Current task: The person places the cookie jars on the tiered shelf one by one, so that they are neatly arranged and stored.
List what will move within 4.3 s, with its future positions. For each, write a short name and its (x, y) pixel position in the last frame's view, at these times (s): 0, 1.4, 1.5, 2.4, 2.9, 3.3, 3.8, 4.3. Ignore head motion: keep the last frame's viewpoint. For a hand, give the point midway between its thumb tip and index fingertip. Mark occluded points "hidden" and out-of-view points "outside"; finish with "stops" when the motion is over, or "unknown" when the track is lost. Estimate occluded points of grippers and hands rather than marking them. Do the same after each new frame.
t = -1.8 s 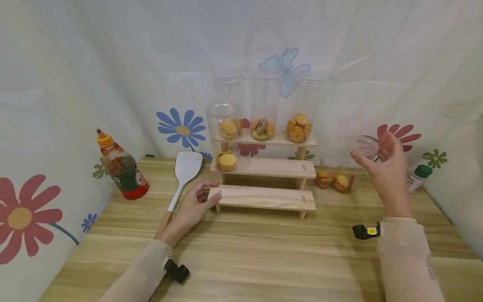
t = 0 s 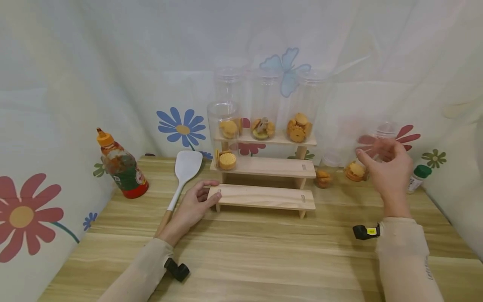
tall clear cookie jar: (370, 153) (280, 132) (275, 133) (258, 140) stops
right hand: (359, 146) (273, 128) (268, 129) (256, 142) (257, 147) (256, 148) (293, 143) (333, 136)

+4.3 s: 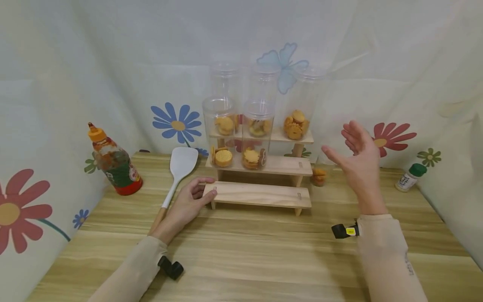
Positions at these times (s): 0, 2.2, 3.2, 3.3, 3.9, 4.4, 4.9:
small clear cookie jar: (321, 170) (336, 154) (301, 152) (301, 151) (299, 149) stops
right hand: (330, 134) (327, 145) (295, 146) (294, 146) (295, 151) stops

